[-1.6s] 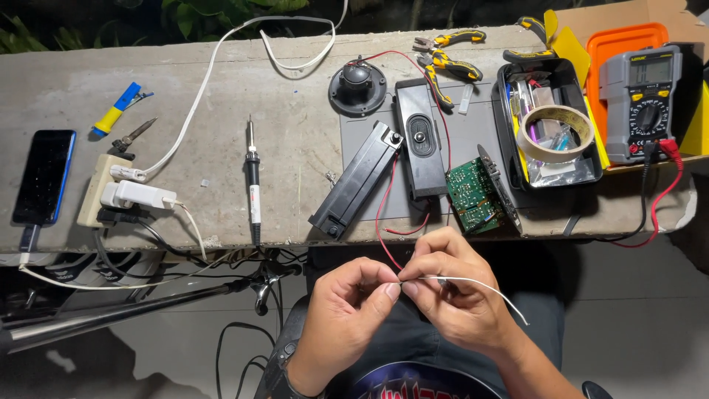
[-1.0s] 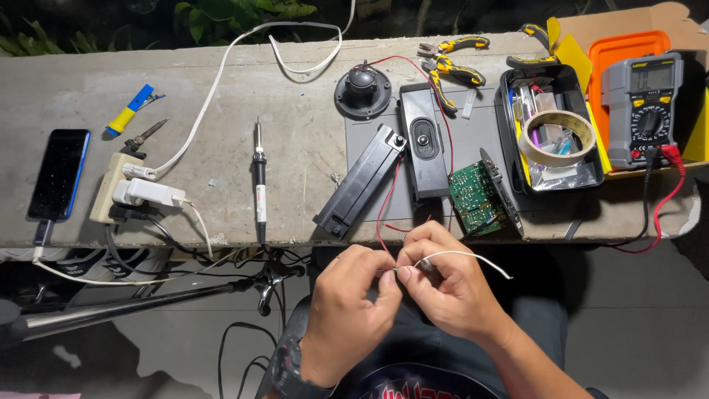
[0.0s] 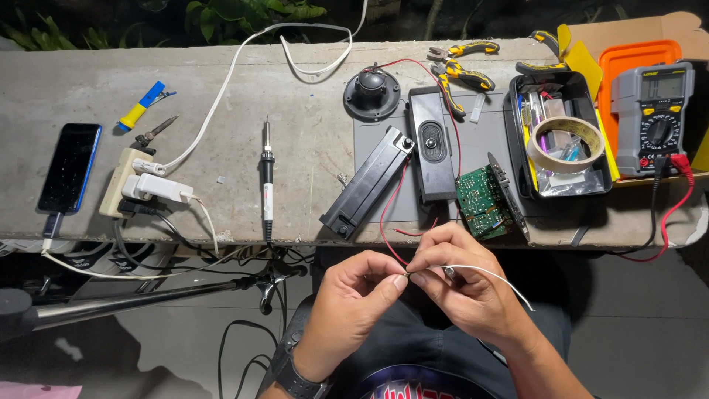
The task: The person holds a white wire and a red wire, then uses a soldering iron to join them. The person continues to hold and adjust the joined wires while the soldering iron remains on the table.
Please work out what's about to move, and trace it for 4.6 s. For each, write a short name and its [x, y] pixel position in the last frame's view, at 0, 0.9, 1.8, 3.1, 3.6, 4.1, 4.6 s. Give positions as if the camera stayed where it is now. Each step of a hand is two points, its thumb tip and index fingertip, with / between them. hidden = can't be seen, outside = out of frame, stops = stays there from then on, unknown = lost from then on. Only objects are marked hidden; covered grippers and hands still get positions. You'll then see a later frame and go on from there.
white wire: [485, 272] [479, 277] [479, 280] [484, 268] [488, 263] [471, 267] [483, 266]
small metal jack connector: [449, 272] [434, 279] [434, 279] [457, 272] [466, 318] [449, 285] [447, 288]
left hand: [404, 278]/[404, 278] [400, 278]/[402, 279] [398, 279]/[402, 283] [415, 284]/[414, 286] [436, 283]/[436, 281] [439, 284]/[439, 284] [438, 289]/[439, 284]
right hand: [413, 273]/[409, 273] [413, 276]/[412, 281] [413, 278]/[409, 282] [420, 276]/[414, 269] [472, 322]/[438, 304] [454, 294]/[448, 279] [450, 295]/[443, 282]

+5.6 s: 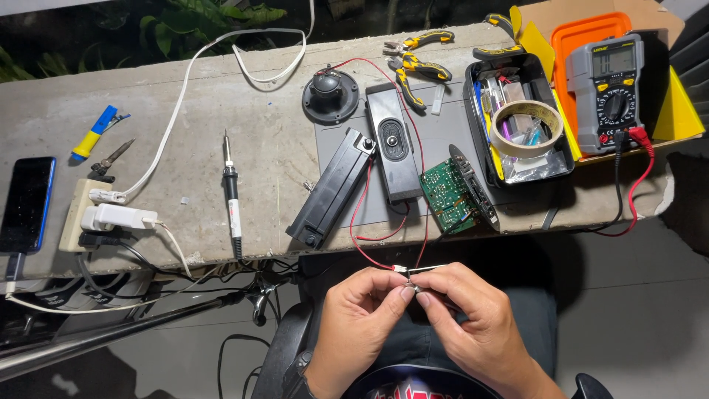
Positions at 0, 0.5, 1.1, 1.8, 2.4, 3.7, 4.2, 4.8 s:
white wire: [430, 268] [432, 265] [427, 268] [423, 268] [421, 268] [404, 280] [396, 284] [396, 282]
small metal jack connector: [414, 288] [412, 286] [411, 285] [410, 286] [410, 286] [436, 297] [427, 304] [436, 292]
left hand: [411, 291]/[411, 285] [408, 288]/[410, 286] [406, 287]/[409, 288] [405, 289]/[407, 287] [404, 291]/[407, 287] [399, 294]/[405, 299] stops
right hand: [420, 295]/[410, 283] [419, 294]/[409, 282] [419, 293]/[410, 282] [417, 293]/[408, 281] [415, 292]/[405, 282] [413, 288]/[409, 292] [412, 291]/[409, 297] [405, 290]/[400, 287]

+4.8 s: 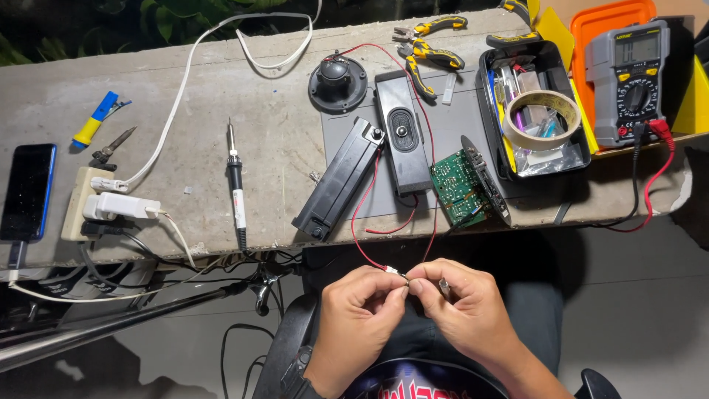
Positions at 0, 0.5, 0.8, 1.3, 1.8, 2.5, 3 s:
white wire: [403, 276] [403, 279] [402, 279] [406, 280] [410, 280] [422, 265] [415, 265]
small metal jack connector: [444, 287] [442, 295] [444, 288] [448, 292] [448, 289] [478, 274] [465, 294]
left hand: [403, 290]/[409, 291] [402, 294]/[408, 295] [407, 293]/[408, 298] [407, 295]/[409, 297] [399, 284]/[414, 293] [400, 271]/[402, 281] [399, 270]/[399, 278]
right hand: [413, 284]/[407, 282] [413, 285]/[409, 287] [413, 287]/[409, 289] [415, 288]/[413, 290] [422, 287]/[421, 293] [469, 276]/[466, 297] [419, 289]/[423, 284]

